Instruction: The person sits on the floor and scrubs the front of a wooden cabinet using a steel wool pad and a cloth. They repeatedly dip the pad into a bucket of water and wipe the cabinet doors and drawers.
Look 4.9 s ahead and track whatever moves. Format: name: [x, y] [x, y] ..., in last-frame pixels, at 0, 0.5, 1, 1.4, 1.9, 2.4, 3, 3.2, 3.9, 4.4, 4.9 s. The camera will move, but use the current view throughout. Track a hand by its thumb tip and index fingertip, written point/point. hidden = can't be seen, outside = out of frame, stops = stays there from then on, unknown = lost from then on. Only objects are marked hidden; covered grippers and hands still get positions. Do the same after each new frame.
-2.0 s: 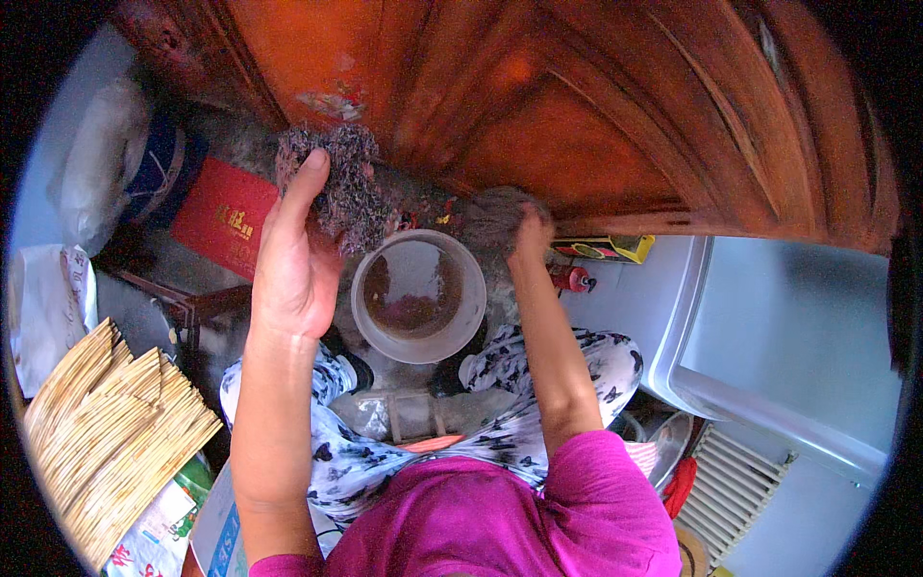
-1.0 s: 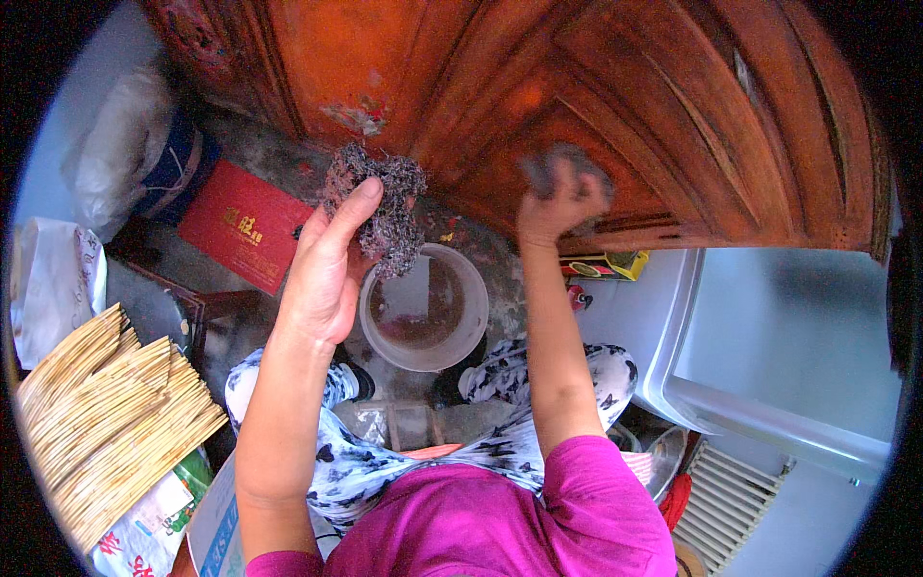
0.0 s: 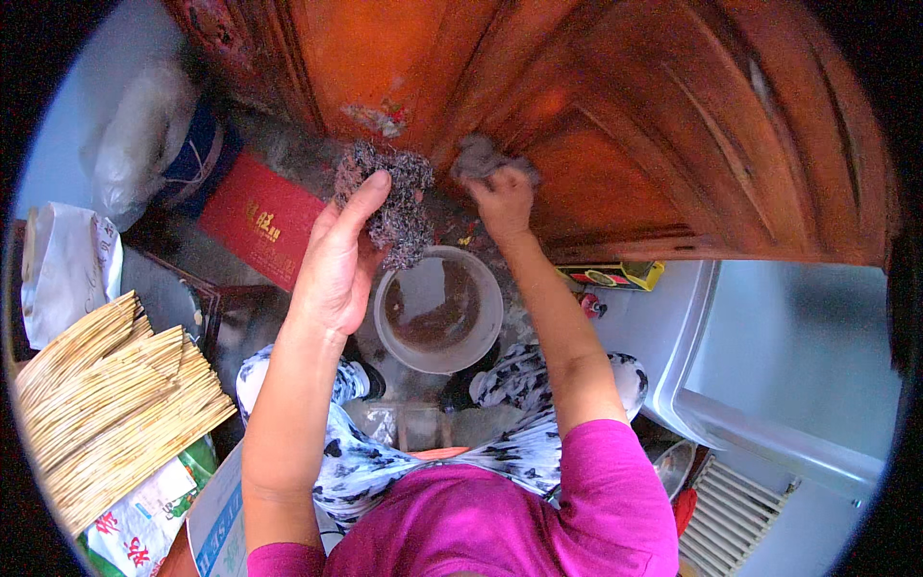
steel wool pad: [395, 202] [393, 197] [397, 195] [390, 203] [382, 191] [361, 193] [370, 192] [371, 196] [374, 190] [366, 189] [355, 182]
grey-brown cloth: [490, 160] [503, 151] [485, 174] [484, 139] [504, 186] [490, 191] [483, 196] [486, 193] [504, 166] [473, 175] [515, 155]
left hand: [380, 177]/[395, 168] [376, 170]/[397, 160] [379, 173]/[395, 164] [371, 175]/[390, 165] [361, 169]/[383, 161] [345, 170]/[368, 160] [350, 170]/[371, 159] [352, 170]/[375, 160] [357, 161]/[377, 154] [345, 163]/[367, 155] [337, 156]/[365, 148]
right hand: [484, 193]/[466, 183] [523, 166]/[506, 132] [471, 202]/[462, 192] [511, 162]/[491, 132] [475, 207]/[465, 192] [504, 212]/[498, 194] [492, 206]/[480, 189] [501, 204]/[487, 183] [529, 172]/[513, 150] [489, 177]/[487, 161] [549, 133]/[537, 116]

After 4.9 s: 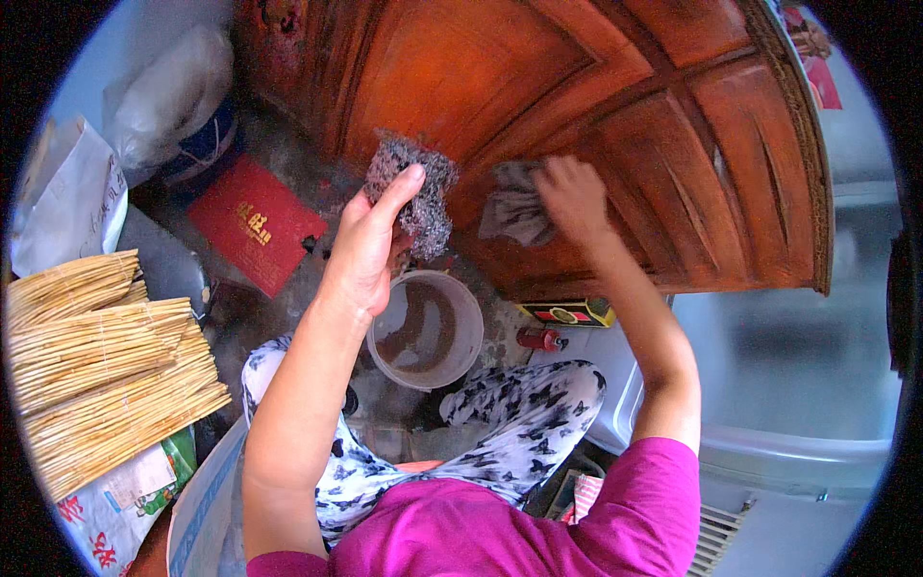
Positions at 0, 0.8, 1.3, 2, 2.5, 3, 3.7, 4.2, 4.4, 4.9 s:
steel wool pad: [418, 196] [403, 191] [440, 203] [466, 236] [468, 239] [470, 242] [487, 212] [520, 196] [491, 201] [474, 194]
grey-brown cloth: [519, 202] [497, 214] [495, 208] [527, 248] [561, 258] [558, 279] [550, 276] [548, 274] [544, 276] [560, 258]
left hand: [415, 170]/[427, 170] [408, 167]/[419, 166] [434, 176]/[444, 178] [484, 258]/[456, 228] [448, 331]/[450, 300] [483, 255]/[465, 230] [485, 220]/[486, 206] [505, 203]/[511, 191] [486, 208]/[492, 197] [469, 190]/[467, 171]
right hand: [550, 188]/[543, 173] [476, 231]/[470, 224] [508, 206]/[501, 186] [534, 233]/[538, 224] [605, 229]/[581, 220] [591, 244]/[577, 242] [586, 240]/[575, 238] [580, 240]/[571, 238] [574, 241]/[567, 238] [604, 240]/[618, 240]

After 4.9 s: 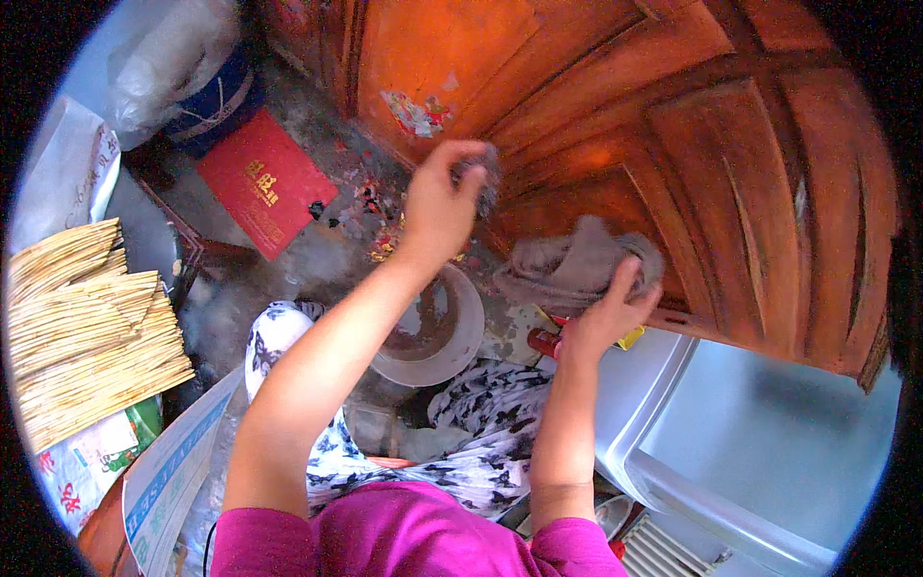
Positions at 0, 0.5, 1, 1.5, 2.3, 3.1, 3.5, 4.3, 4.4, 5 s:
steel wool pad: [483, 179] [388, 140] [386, 152] [384, 159] [395, 168] [430, 207] [442, 219] [452, 222] [464, 233] [470, 240]
grey-brown cloth: [574, 267] [548, 196] [544, 205] [658, 92] [568, 161] [629, 46] [671, 183] [782, 172] [799, 262] [790, 86]
left hand: [478, 175]/[479, 152] [377, 130]/[372, 110] [374, 129]/[370, 108] [366, 129]/[366, 112] [386, 133]/[391, 112] [429, 170]/[433, 142] [448, 182]/[446, 152] [466, 189]/[462, 158] [471, 199]/[469, 168] [481, 209]/[479, 175]
right hand: [628, 256]/[644, 257] [531, 210]/[526, 172] [494, 222]/[479, 208] [705, 111]/[749, 65] [619, 147]/[590, 109] [637, 17]/outside [692, 194]/[681, 152] [820, 194]/[830, 144] [822, 283]/[838, 243] unknown

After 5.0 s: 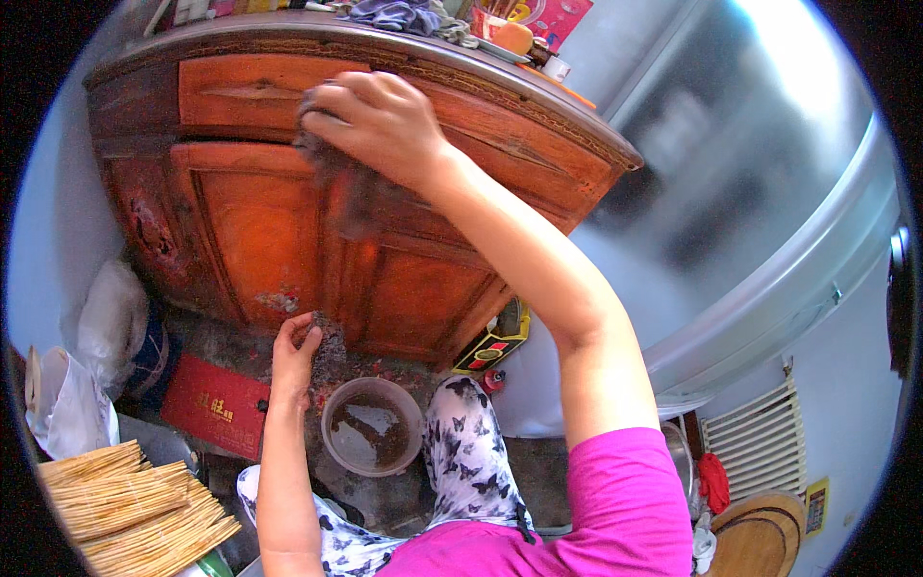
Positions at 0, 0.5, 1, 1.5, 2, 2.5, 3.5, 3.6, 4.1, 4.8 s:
steel wool pad: [327, 348] [343, 348] [325, 341] [330, 291] [420, 178] [428, 176] [441, 202] [419, 217] [314, 352] [275, 357]
grey-brown cloth: [346, 173] [553, 199] [426, 210] [521, 217] [485, 219] [479, 219] [477, 221] [476, 220] [366, 219] [549, 200]
left hand: [319, 329]/[312, 315] [348, 339]/[332, 316] [329, 332]/[313, 313] [350, 289]/[329, 274] [430, 180]/[415, 168] [419, 186]/[419, 175] [439, 211]/[436, 199] [427, 217]/[422, 204] [316, 348]/[309, 341] [260, 331]/[256, 328]
right hand: [347, 127]/[324, 117] [588, 182]/[569, 152] [446, 180]/[425, 161] [535, 205]/[536, 181] [485, 203]/[502, 185] [476, 205]/[494, 187] [486, 214]/[491, 188] [491, 216]/[494, 188] [355, 182]/[350, 169] [562, 194]/[565, 166]

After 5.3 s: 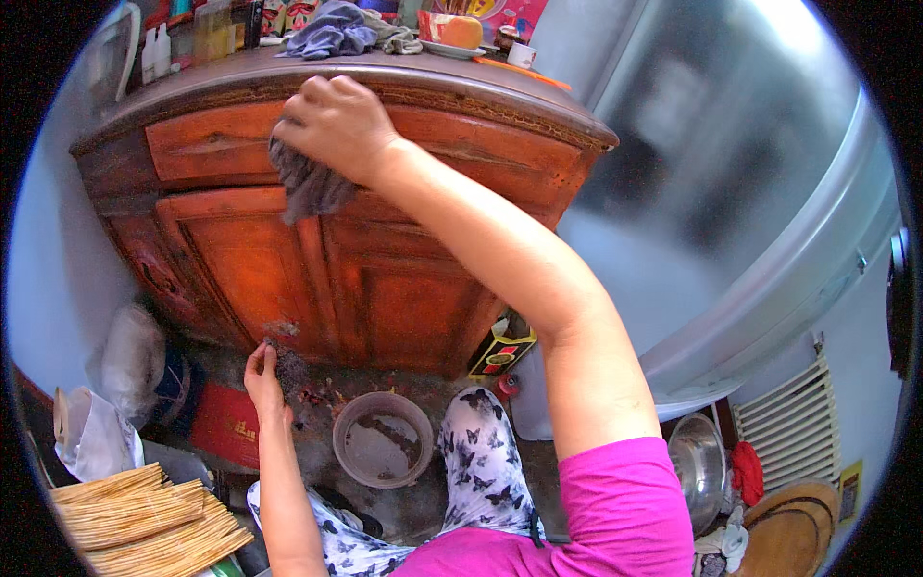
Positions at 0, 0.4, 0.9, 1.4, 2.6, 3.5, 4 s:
grey-brown cloth: [310, 176] [547, 194] [579, 168] [558, 173] [483, 170] [390, 162] [571, 206]
right hand: [305, 134]/[290, 130] [597, 175]/[574, 141] [589, 178]/[598, 146] [578, 182]/[572, 148] [509, 125]/[485, 109] [371, 121]/[359, 121] [592, 197]/[585, 175]

